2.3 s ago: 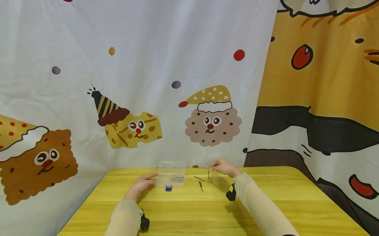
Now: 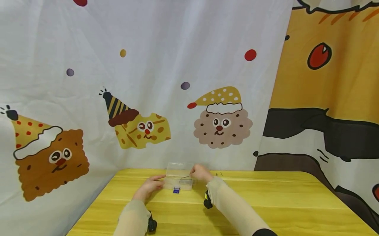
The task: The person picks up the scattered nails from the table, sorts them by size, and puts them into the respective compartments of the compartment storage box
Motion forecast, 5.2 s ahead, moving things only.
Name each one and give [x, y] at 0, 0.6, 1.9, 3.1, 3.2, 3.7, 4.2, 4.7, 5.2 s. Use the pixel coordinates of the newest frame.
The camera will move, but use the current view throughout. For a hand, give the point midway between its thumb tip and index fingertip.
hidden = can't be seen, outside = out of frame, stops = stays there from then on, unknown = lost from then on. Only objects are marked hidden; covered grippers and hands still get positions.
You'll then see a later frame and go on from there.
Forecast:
long steel nail: [207, 181] [207, 181] [207, 181] [206, 181] [206, 181] [209, 177] [207, 171] [199, 169] [190, 173]
right hand: [192, 178] [194, 175] [214, 182] [212, 184] [213, 183] [216, 178] [213, 170] [204, 169] [197, 173]

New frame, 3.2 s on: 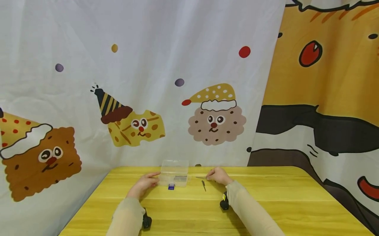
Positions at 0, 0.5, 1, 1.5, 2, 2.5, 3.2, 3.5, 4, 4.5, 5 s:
long steel nail: [201, 178] [204, 173] [201, 167] [194, 165] [185, 170] [183, 175] [181, 177] hidden hidden hidden hidden
right hand: [208, 179] [210, 174] [207, 167] [199, 165] [191, 169] [186, 174] [183, 176] [187, 172] [198, 170] [210, 171] [214, 171]

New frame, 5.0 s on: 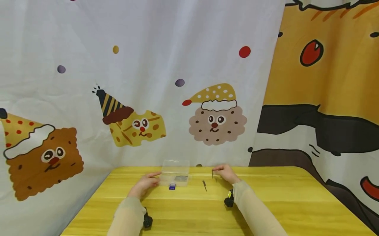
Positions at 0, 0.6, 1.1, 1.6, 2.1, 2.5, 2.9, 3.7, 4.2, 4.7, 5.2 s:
long steel nail: [213, 174] [212, 173] [214, 174] [214, 177] [213, 178] [213, 178] [212, 176] [211, 170] [207, 165] [202, 164] [193, 167]
right hand: [215, 171] [214, 171] [216, 173] [220, 175] [219, 177] [219, 178] [219, 178] [218, 171] [215, 166] [208, 165] [200, 167]

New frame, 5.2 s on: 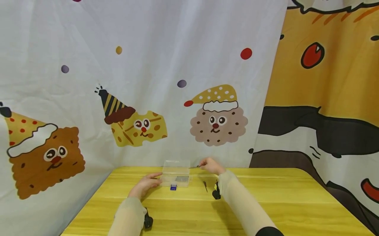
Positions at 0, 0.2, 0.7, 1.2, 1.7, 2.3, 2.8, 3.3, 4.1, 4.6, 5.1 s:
long steel nail: [194, 167] [189, 169] [183, 171] [179, 175] [179, 176] hidden hidden hidden hidden hidden hidden
long steel nail: [206, 187] [206, 187] [206, 187] [206, 187] [206, 187] [206, 187] [206, 187] [206, 187] [203, 187] [202, 188] [201, 180]
right hand: [201, 168] [197, 170] [189, 172] [185, 175] [184, 176] [196, 171] [207, 175] [206, 182] [206, 184] [206, 184] [208, 180]

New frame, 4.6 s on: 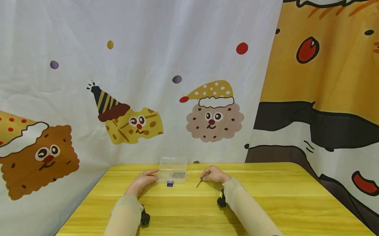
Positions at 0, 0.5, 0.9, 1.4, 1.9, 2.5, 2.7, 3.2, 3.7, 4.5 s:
long steel nail: [199, 184] [198, 176] [199, 170] [198, 164] [192, 163] [183, 163] [182, 165] [178, 168] [175, 171] hidden
right hand: [203, 180] [204, 175] [205, 169] [204, 163] [197, 161] [190, 162] [188, 163] [183, 167] [180, 170] [189, 163]

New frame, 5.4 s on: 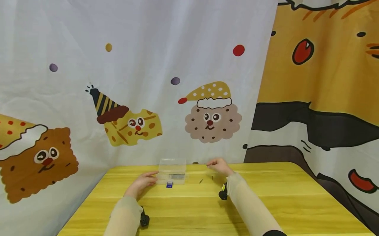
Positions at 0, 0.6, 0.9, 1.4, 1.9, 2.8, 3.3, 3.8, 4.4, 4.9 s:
short steel nail: [213, 178] [213, 178] [213, 178] [212, 177] [212, 177] [210, 175] [210, 176] [210, 174] [208, 167] [207, 162]
right hand: [208, 167] [213, 175] [213, 176] [213, 177] [214, 177] [213, 175] [213, 176] [213, 176] [212, 168] [209, 164]

